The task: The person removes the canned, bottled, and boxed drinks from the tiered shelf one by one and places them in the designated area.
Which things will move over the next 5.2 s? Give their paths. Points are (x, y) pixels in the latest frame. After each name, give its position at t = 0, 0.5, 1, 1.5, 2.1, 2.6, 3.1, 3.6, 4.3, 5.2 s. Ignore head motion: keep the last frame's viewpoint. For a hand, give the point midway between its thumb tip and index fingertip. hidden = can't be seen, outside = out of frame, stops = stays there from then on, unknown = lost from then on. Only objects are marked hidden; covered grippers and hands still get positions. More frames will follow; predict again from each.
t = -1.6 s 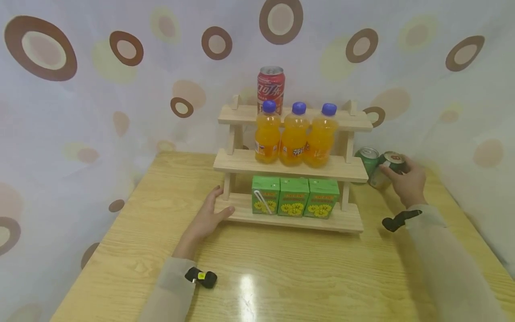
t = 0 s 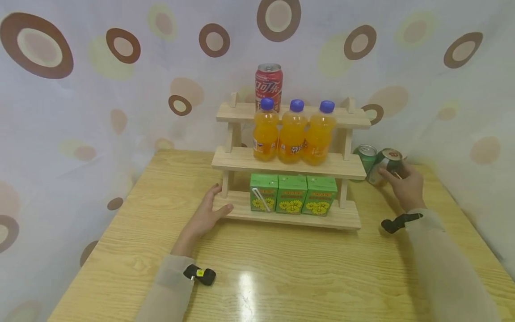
right hand: (385, 163) (391, 165) (402, 169) (404, 169) (396, 169) (391, 167) (387, 165) (382, 161) (372, 145) (352, 119)

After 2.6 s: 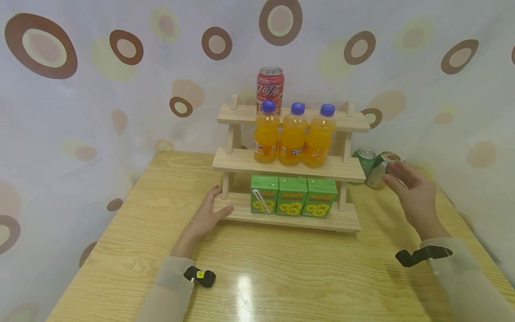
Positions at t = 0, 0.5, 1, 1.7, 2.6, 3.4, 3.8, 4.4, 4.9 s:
right hand: (390, 170) (386, 167) (381, 164) (371, 148) (353, 122) (335, 104) (326, 96) (308, 85) (297, 76)

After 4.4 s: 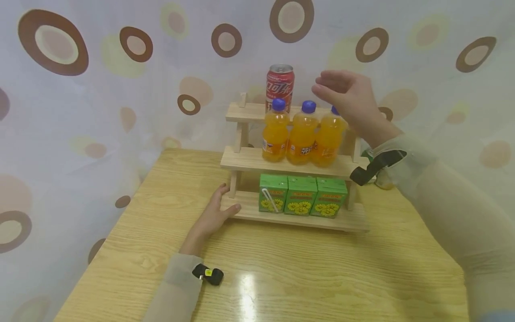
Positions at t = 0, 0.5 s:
right hand: (319, 83) (308, 74)

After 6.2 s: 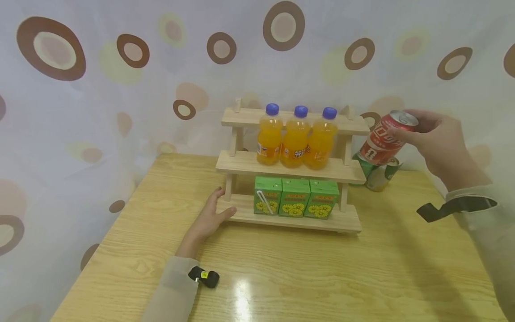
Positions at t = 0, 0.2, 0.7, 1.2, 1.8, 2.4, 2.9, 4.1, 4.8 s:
red Coca-Cola can: (388, 138) (391, 148) (395, 165) (402, 177) (412, 180) (412, 178) (408, 177) stops
right hand: (394, 125) (395, 135) (399, 153) (406, 164) (417, 168) (419, 166) (414, 165) (409, 165) (410, 170)

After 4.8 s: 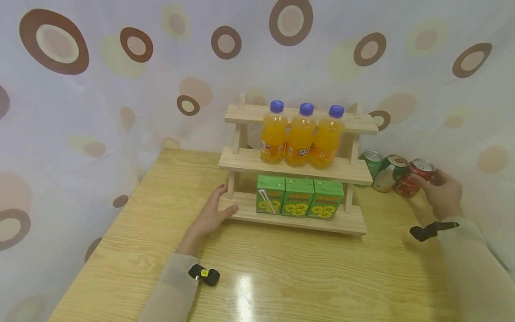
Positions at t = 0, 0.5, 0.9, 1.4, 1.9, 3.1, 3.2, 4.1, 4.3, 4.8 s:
right hand: (419, 171) (427, 177) (425, 180) (417, 185) (406, 187) (378, 179) (375, 178) (357, 161) (352, 159) (349, 149)

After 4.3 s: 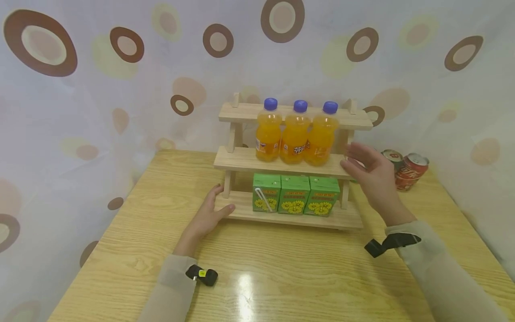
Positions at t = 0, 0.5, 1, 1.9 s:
right hand: (347, 155) (344, 145) (339, 134) (329, 122)

